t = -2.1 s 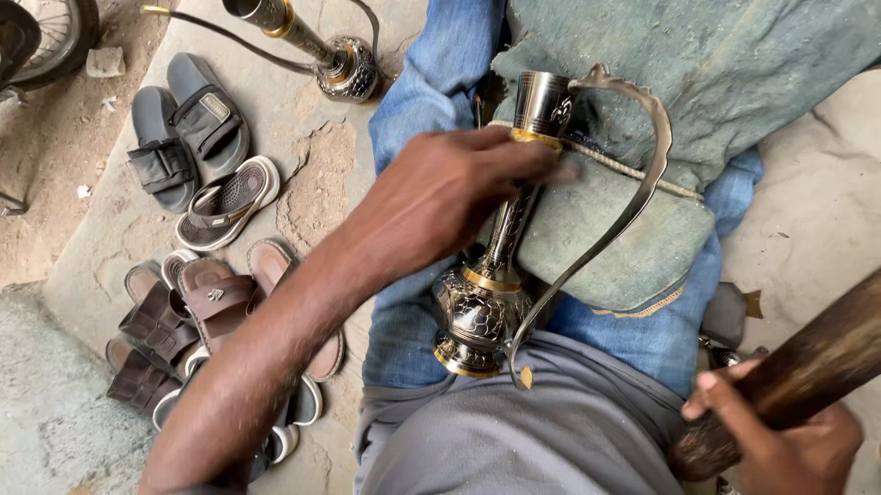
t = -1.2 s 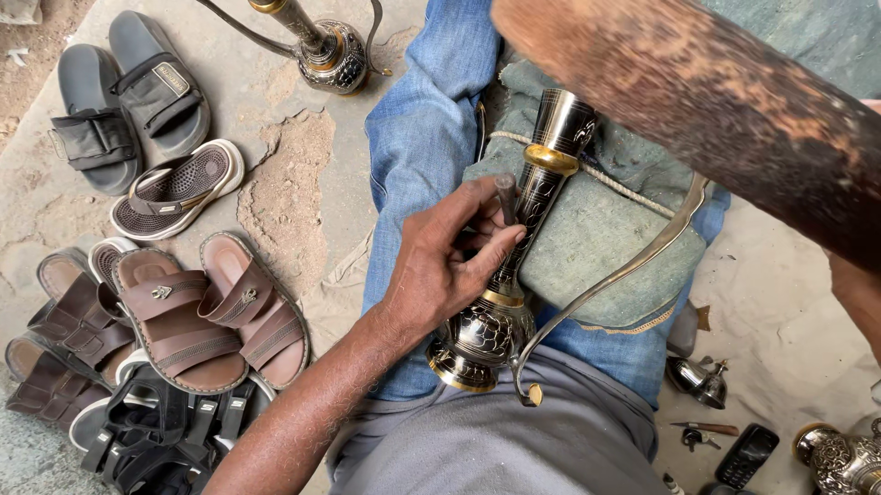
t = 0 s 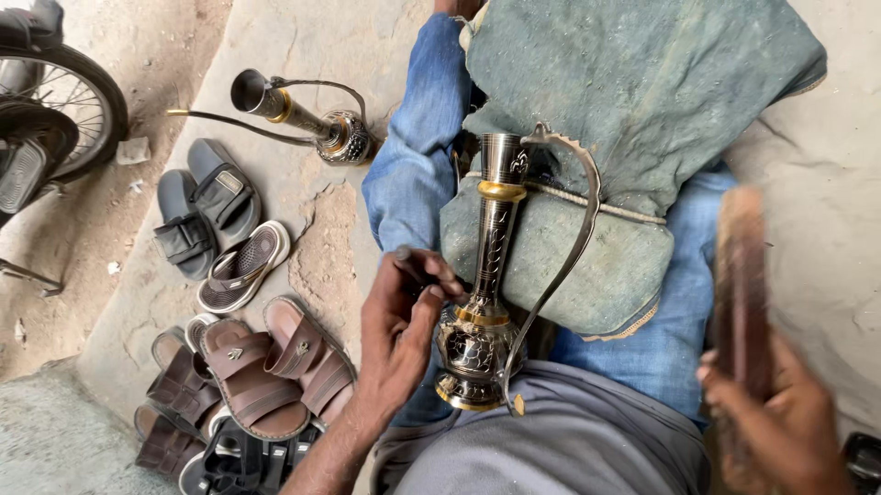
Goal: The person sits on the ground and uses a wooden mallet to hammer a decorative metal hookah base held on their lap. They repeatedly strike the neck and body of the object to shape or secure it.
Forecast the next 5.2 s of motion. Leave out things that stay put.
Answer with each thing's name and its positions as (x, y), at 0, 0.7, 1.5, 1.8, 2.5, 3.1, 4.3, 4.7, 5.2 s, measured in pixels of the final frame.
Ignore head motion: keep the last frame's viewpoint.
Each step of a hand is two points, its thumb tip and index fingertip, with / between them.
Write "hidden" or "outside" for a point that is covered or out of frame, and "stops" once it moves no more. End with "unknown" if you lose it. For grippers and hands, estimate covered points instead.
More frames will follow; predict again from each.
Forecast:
engraved metal ewer with gold bands: (486, 296) (499, 282) (379, 321) (461, 322) (487, 315) (478, 326) (483, 336) stops
flat wooden mallet: (742, 323) (638, 379) (638, 379) (638, 379) (638, 379) (760, 353) (647, 261) (648, 255) (691, 235)
small metal chisel: (417, 269) (541, 350) (232, 448) (338, 302) (389, 287) (437, 272) hidden (486, 276) (504, 275)
left hand: (433, 283)/(433, 259) (545, 348)/(551, 297) (260, 399)/(298, 354) (358, 271)/(388, 263) (400, 314)/(397, 283) (448, 299)/(447, 276) (485, 312)/(482, 260) (486, 311)/(490, 258) (495, 310)/(499, 260)
right hand: (706, 374)/(732, 325) (662, 431)/(679, 370) (489, 284)/(495, 227) (623, 286)/(567, 299) (576, 290)/(531, 289) (719, 334)/(749, 305) (657, 321)/(658, 252) (641, 330)/(646, 255) (644, 329)/(665, 300)

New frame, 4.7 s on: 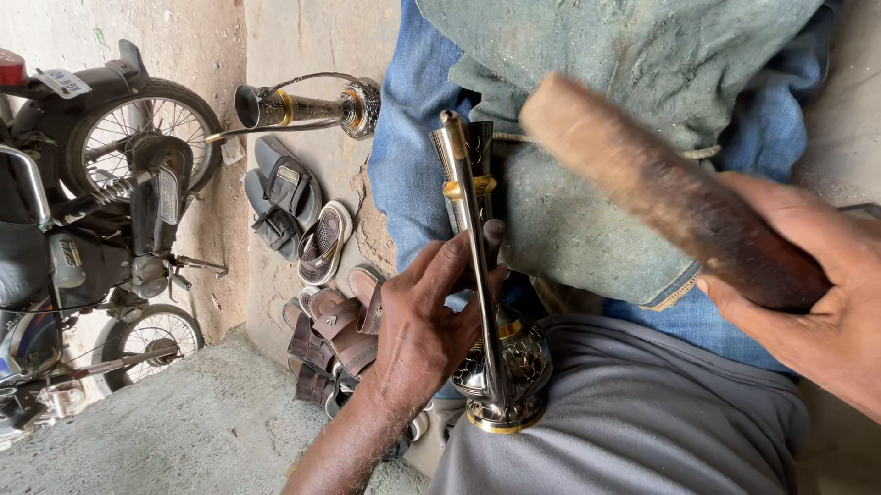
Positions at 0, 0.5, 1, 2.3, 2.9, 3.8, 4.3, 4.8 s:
flat wooden mallet: (674, 197) (770, 138) (667, 228) (700, 252) (694, 264) outside (665, 164) (637, 161)
small metal chisel: (491, 243) (512, 238) (521, 233) (511, 246) (504, 246) (496, 228) (501, 229) (498, 237)
left hand: (500, 279)/(490, 224) (507, 278)/(504, 223) (513, 274)/(517, 224) (499, 284)/(511, 227) (490, 280)/(498, 235) (503, 268)/(488, 209) (508, 269)/(490, 211) (513, 274)/(487, 223)
right hand: (701, 273)/(703, 177) (721, 261)/(752, 220) (715, 313)/(728, 251) (736, 324)/(736, 256) (760, 314)/(764, 267) outside (796, 338)/(816, 129) (741, 309)/(703, 119)

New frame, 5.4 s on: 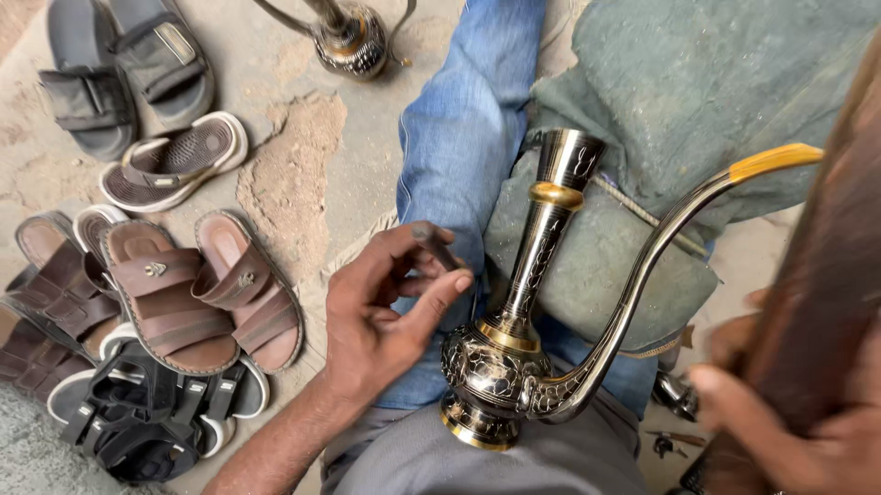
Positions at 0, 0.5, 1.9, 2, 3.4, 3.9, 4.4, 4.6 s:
engraved metal ewer with gold bands: (516, 309) (545, 313) (587, 322) (582, 324) (573, 319) (586, 323) stops
flat wooden mallet: (819, 289) (751, 370) (693, 369) (685, 363) (755, 420) (766, 417) (789, 433) (769, 415)
small metal chisel: (440, 253) (448, 280) (648, 290) (649, 304) (679, 314) (686, 338) (654, 338) (645, 337)
left hand: (460, 278)/(447, 237) (467, 303)/(454, 278) (621, 305)/(662, 279) (614, 303)/(662, 287) (650, 302)/(658, 301) (665, 313)/(689, 317) (623, 340)/(685, 331) (607, 326)/(655, 323)
right hand: (679, 371)/(732, 303) (639, 361)/(686, 348) (622, 403)/(642, 391) (624, 407)/(645, 391) (664, 442)/(691, 419) (668, 447)/(691, 427) (739, 440)/(776, 435) (761, 439)/(800, 434)

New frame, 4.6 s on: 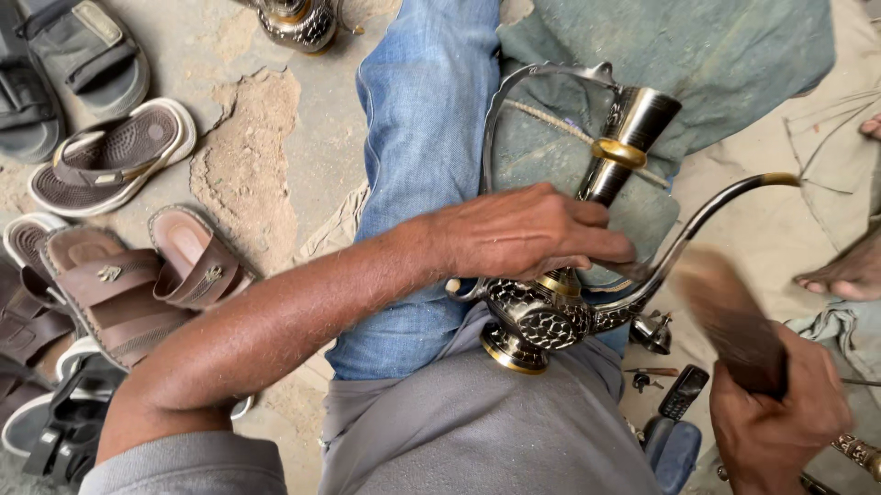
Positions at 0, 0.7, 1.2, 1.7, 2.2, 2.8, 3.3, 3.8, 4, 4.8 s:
engraved metal ewer with gold bands: (569, 257) (555, 256) (589, 286) (566, 293) (535, 314) (557, 289) (560, 272) (549, 275) (551, 283) (559, 290)
flat wooden mallet: (732, 327) (685, 289) (757, 312) (720, 313) (707, 308) (780, 303) (784, 279) (767, 286) (735, 300) (711, 362)
small metal chisel: (619, 267) (463, 243) (507, 294) (482, 284) (580, 220) (519, 140) (567, 160) (592, 150) (643, 209) (669, 281)
left hand: (584, 263)/(627, 252) (472, 271)/(466, 227) (508, 324)/(515, 296) (481, 309)/(488, 279) (581, 245)/(589, 216) (544, 161)/(537, 147) (577, 188)/(575, 167) (591, 184)/(594, 162) (632, 237)/(658, 204) (638, 259)/(674, 267)
right hand: (727, 351)/(760, 338) (625, 318)/(634, 306) (669, 339)/(686, 325) (640, 334)/(661, 319) (631, 342)/(651, 325) (670, 308)/(697, 303) (657, 294)/(686, 288) (655, 301)/(675, 297) (649, 308)/(669, 303) (634, 387)/(658, 369)

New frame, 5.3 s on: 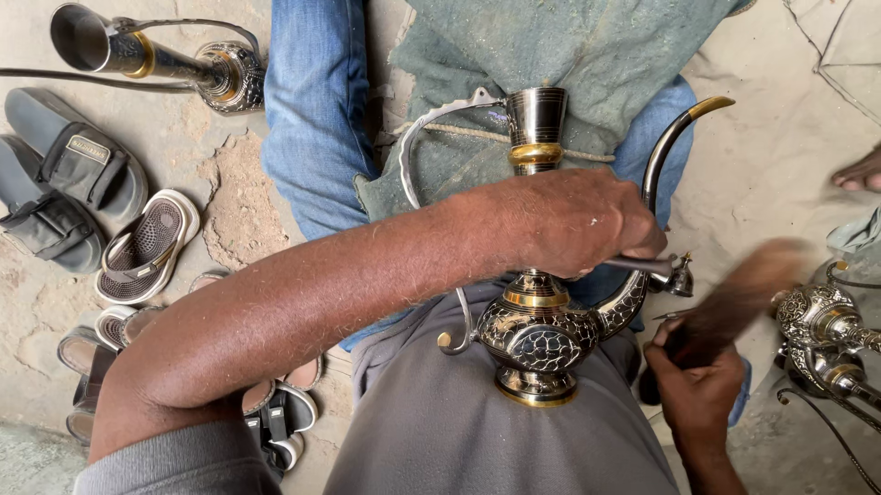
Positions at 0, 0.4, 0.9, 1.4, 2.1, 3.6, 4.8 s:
engraved metal ewer with gold bands: (537, 272) (542, 271) (543, 268) (540, 269) (549, 266) stops
flat wooden mallet: (725, 313) (816, 382) (811, 337) outside (799, 51) outside (816, 343)
small metal chisel: (637, 264) (629, 288) (601, 212) (590, 234) (542, 194) (626, 230) (642, 267)
left hand: (610, 247)/(638, 251) (600, 268)/(658, 278) (581, 243)/(614, 191) (568, 254)/(603, 215) (551, 235)/(540, 182) (594, 260)/(644, 206) (602, 280)/(673, 254)
right hand: (650, 346)/(665, 329) (701, 334)/(722, 338) (760, 335)/(852, 288) (813, 330)/(828, 263) (792, 161)/(802, 103) (807, 310)/(837, 301) (747, 376)/(780, 362)

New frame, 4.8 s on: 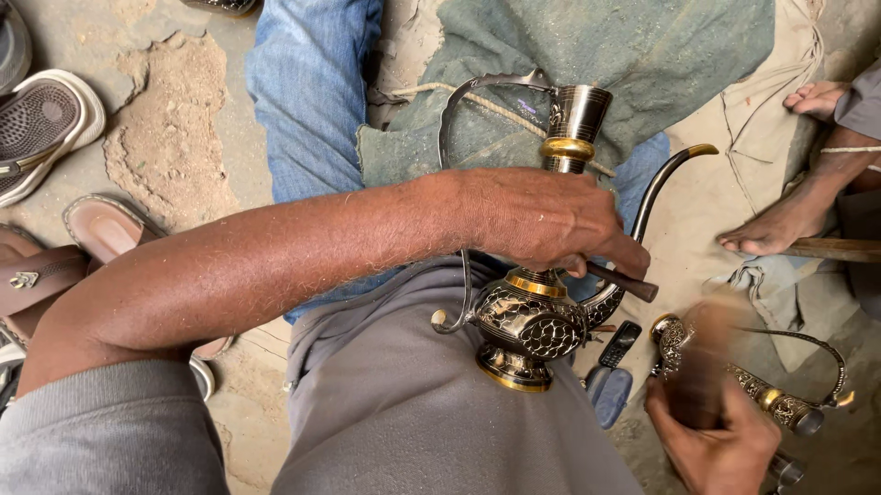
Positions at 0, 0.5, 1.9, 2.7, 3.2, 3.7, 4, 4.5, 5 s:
engraved metal ewer with gold bands: (541, 264) (543, 265) (542, 265) (543, 262) (535, 256) (497, 239) (482, 243) (512, 255) (493, 259)
flat wooden mallet: (705, 364) (692, 368) (778, 328) (792, 353) (680, 305) (638, 279) (599, 281) (640, 269) (624, 267)
small metal chisel: (619, 281) (617, 290) (618, 244) (600, 263) (428, 169) (408, 224) (430, 230) (563, 205) (555, 209)
left hand: (582, 286)/(646, 274) (584, 287)/(648, 292) (582, 270)/(647, 231) (573, 275)/(616, 254) (438, 201)/(434, 159) (417, 251)/(419, 226) (398, 258)/(420, 220) (546, 232)/(575, 191) (534, 228)/(569, 197)
right hand: (651, 386)/(676, 377) (653, 382)/(677, 378) (698, 372)/(726, 354) (721, 365)/(746, 366) (615, 324)/(629, 313) (558, 315)/(575, 299) (531, 326)/(546, 308) (577, 309)/(599, 276) (606, 325)/(613, 276)

